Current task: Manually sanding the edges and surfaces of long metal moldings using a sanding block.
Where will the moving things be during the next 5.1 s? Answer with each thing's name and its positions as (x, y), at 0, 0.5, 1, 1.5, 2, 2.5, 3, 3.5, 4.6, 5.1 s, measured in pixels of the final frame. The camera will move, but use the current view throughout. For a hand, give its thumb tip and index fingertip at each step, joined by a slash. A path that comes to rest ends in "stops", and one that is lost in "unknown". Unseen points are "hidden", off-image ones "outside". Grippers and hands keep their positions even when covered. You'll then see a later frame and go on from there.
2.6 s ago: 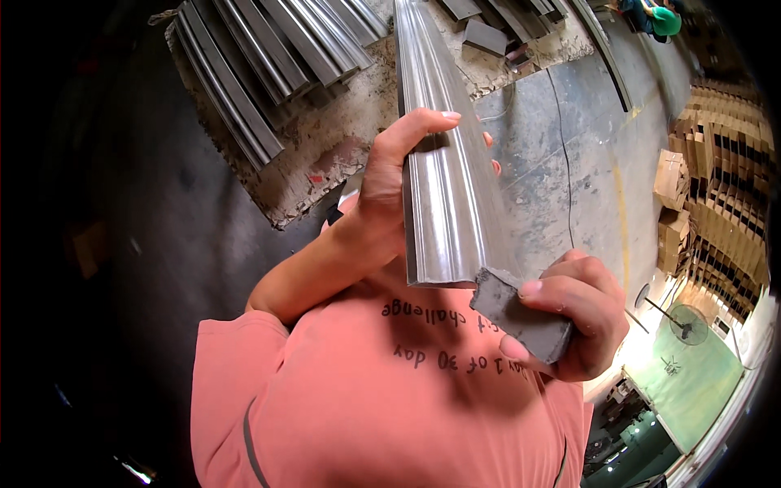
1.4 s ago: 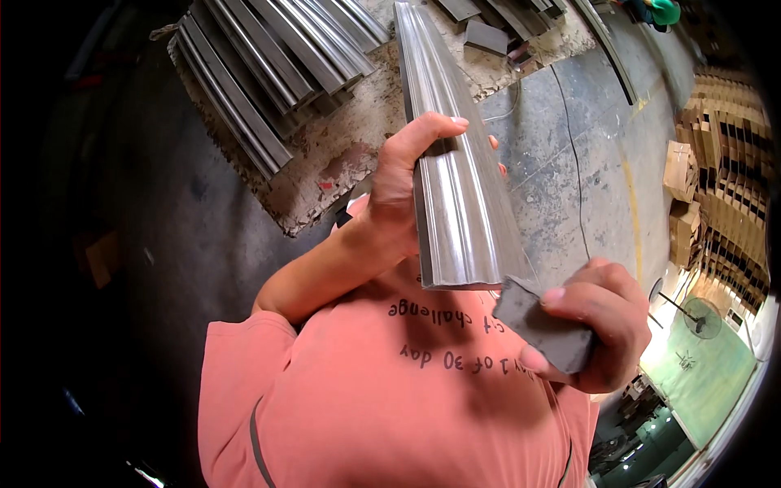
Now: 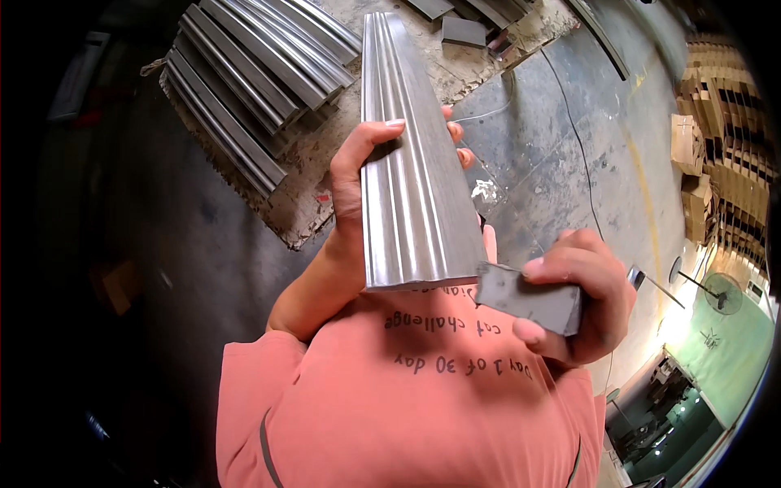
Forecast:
long gray molding: (409, 149) (409, 147) (407, 136) (406, 128) (401, 125) (386, 120) (356, 122) (338, 132) (409, 163) (432, 171)
gray sanding block: (528, 299) (536, 287) (524, 285) (510, 288) (491, 292) (479, 290) (473, 264) (431, 282) (517, 272) (523, 275)
left hand: (391, 119)/(446, 114) (385, 117)/(447, 104) (388, 118)/(454, 95) (383, 109)/(452, 91) (374, 111)/(447, 90) (360, 121)/(437, 89) (316, 146)/(398, 96) (297, 159)/(378, 101) (379, 158)/(442, 114) (417, 163)/(469, 120)
right hand: (484, 355)/(540, 266) (493, 329)/(557, 255) (480, 317)/(549, 258) (482, 309)/(539, 262) (456, 318)/(515, 272) (456, 320)/(495, 271) (468, 290)/(478, 233) (411, 316)/(423, 256) (524, 275)/(516, 248) (493, 282)/(523, 251)

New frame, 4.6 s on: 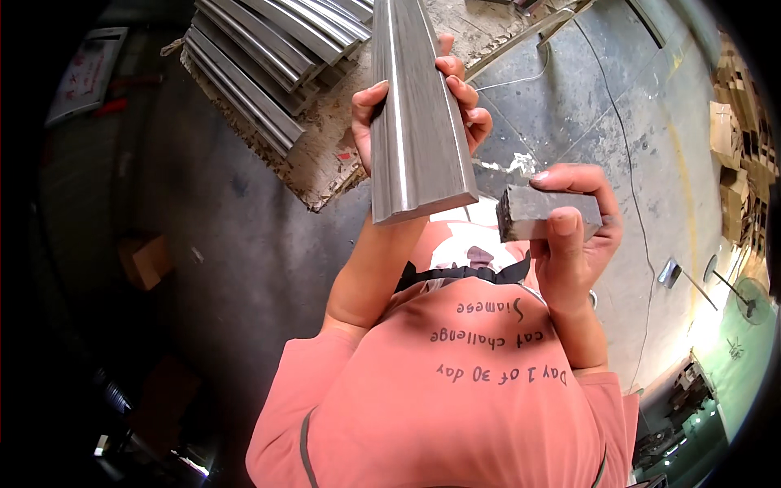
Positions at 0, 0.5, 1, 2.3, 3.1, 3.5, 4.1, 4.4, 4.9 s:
long gray molding: (412, 91) (441, 100) (446, 104) (471, 91) (563, 63) (572, 68) (574, 66) (572, 64) (556, 67)
gray sanding block: (547, 213) (554, 218) (546, 232) (582, 227) (647, 220) (654, 202) (631, 198) (632, 199) (644, 189)
left hand: (375, 84)/(449, 40) (419, 87)/(482, 48) (414, 88)/(479, 53) (452, 73)/(507, 48) (538, 29)/(578, 35) (537, 18)/(583, 36) (537, 20)/(587, 39) (535, 19)/(588, 37) (527, 23)/(571, 34)
right hand: (555, 214)/(545, 184) (515, 226)/(553, 185) (508, 237)/(558, 198) (551, 232)/(589, 199) (614, 201)/(676, 203) (619, 184)/(674, 196) (600, 180)/(664, 191) (600, 183)/(668, 195) (615, 171)/(669, 187)

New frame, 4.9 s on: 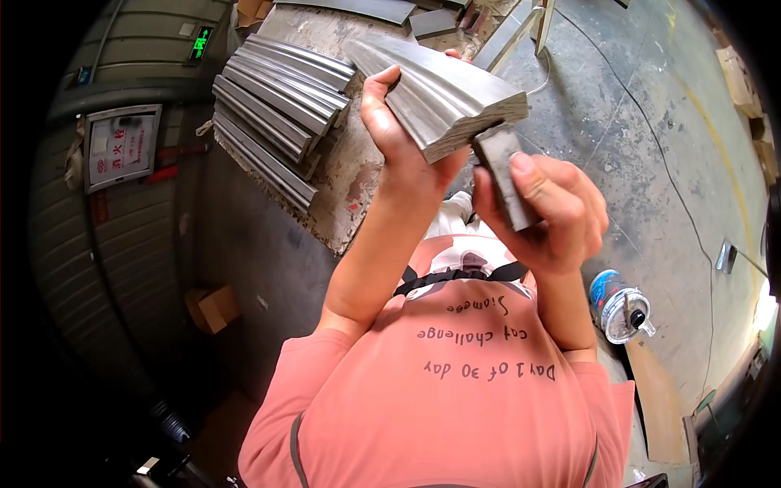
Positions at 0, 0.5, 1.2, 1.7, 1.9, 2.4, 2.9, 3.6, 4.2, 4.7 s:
long gray molding: (437, 91) (433, 92) (421, 95) (434, 94) (437, 96) (441, 99) (459, 110) (469, 156) (450, 162) (443, 163)
gray sanding block: (505, 176) (526, 168) (531, 161) (518, 227) (509, 244) (542, 227) (584, 222) (556, 199) (511, 202) (510, 200)
left hand: (390, 72)/(443, 53) (389, 74)/(441, 52) (380, 77)/(433, 54) (390, 78)/(440, 57) (398, 80)/(441, 58) (401, 83)/(443, 62) (434, 95)/(472, 84) (477, 135)/(490, 153) (436, 157)/(470, 161) (447, 180)/(455, 171)
right hand: (479, 169)/(521, 160) (497, 159)/(540, 156) (503, 152)/(547, 151) (509, 233)/(513, 145) (508, 242)/(487, 195) (530, 227)/(524, 176) (568, 231)/(583, 197) (562, 190)/(554, 180) (525, 193)/(509, 184) (526, 185)/(506, 184)

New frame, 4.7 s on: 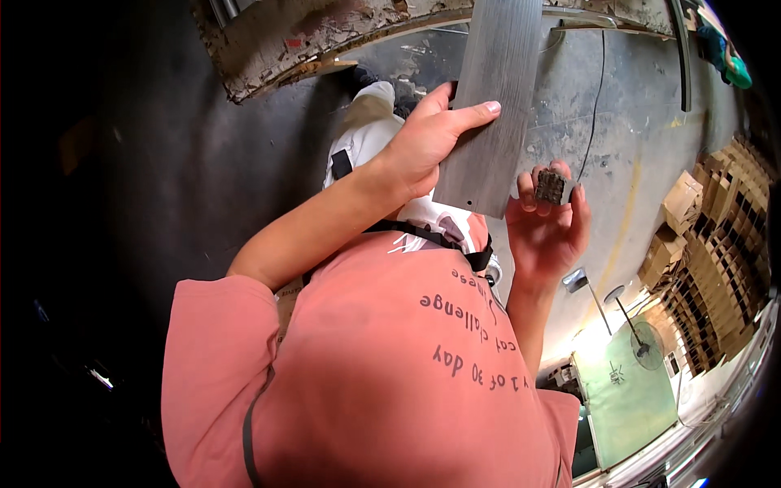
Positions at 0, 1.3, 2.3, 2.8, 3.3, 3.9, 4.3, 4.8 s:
long gray molding: (498, 79) (534, 111) (527, 114) (525, 116) (527, 116) (525, 117) (530, 117) (533, 120)
gray sanding block: (550, 185) (544, 256) (564, 255) (544, 253) (536, 252) (564, 263) (554, 250) (572, 256)
left hand: (497, 105)/(494, 95) (539, 126)/(530, 103) (529, 124)/(522, 100) (527, 123)/(521, 99) (532, 122)/(524, 96) (532, 122)/(523, 93) (535, 125)/(527, 101) (537, 127)/(531, 101)
right hand: (582, 190)/(559, 168) (527, 237)/(549, 234) (547, 238)/(566, 237) (528, 235)/(553, 231) (523, 233)/(547, 228) (542, 242)/(568, 239) (534, 237)/(561, 233) (607, 246)/(574, 219)

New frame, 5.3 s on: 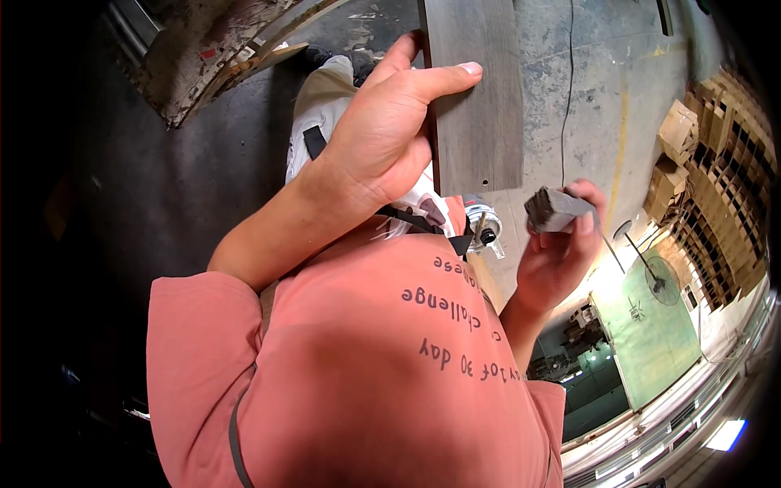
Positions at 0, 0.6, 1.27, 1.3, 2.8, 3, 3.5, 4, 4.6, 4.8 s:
long gray molding: (475, 59) (472, 57) (475, 57) (474, 58) (454, 57) (446, 52) (406, 37) (369, 27) (333, 11) (318, 7)
gray sanding block: (559, 211) (539, 223) (526, 225) (532, 223) (557, 217) (501, 210) (537, 126) (505, 108) (409, 58) (410, 17)
left hand: (477, 66)/(469, 36) (478, 68)/(467, 39) (479, 64)/(467, 37) (479, 65)/(467, 37) (453, 62)/(446, 32) (443, 63)/(436, 36) (393, 57)/(404, 35) (344, 54)/(381, 50) (311, 59)/(357, 53) (300, 56)/(350, 45)
right hand: (591, 212)/(571, 186) (515, 202)/(552, 204) (499, 211)/(533, 211) (510, 209)/(541, 210) (539, 194)/(563, 195) (488, 192)/(515, 187) (528, 134)/(551, 112) (485, 120)/(515, 73) (404, 73)/(423, 15) (415, 30)/outside

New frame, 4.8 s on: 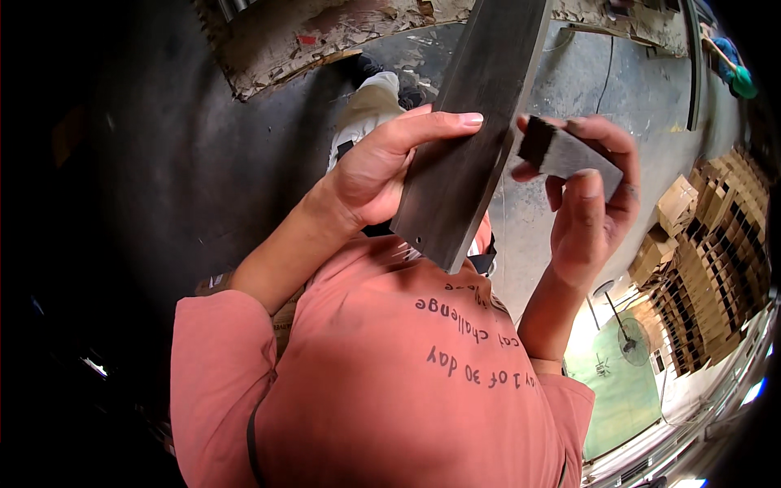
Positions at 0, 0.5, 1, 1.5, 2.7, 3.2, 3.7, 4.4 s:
long gray molding: (488, 85) (486, 88) (482, 79) (485, 77) (493, 91) (485, 90) (479, 86) (477, 69)
gray sanding block: (570, 156) (549, 181) (542, 171) (545, 130) (551, 178) (568, 146) (568, 155) (574, 87)
left hand: (463, 118)/(499, 127) (466, 114)/(500, 131) (462, 112)/(490, 119) (467, 112)/(490, 113) (476, 128)/(490, 108) (470, 123)/(490, 107) (464, 123)/(487, 107) (452, 121)/(467, 91)
right hand: (579, 177)/(579, 126) (532, 186)/(562, 143) (538, 171)/(550, 122) (541, 146)/(539, 99) (541, 184)/(564, 142) (549, 162)/(581, 126) (545, 158)/(574, 120) (559, 97)/(583, 67)

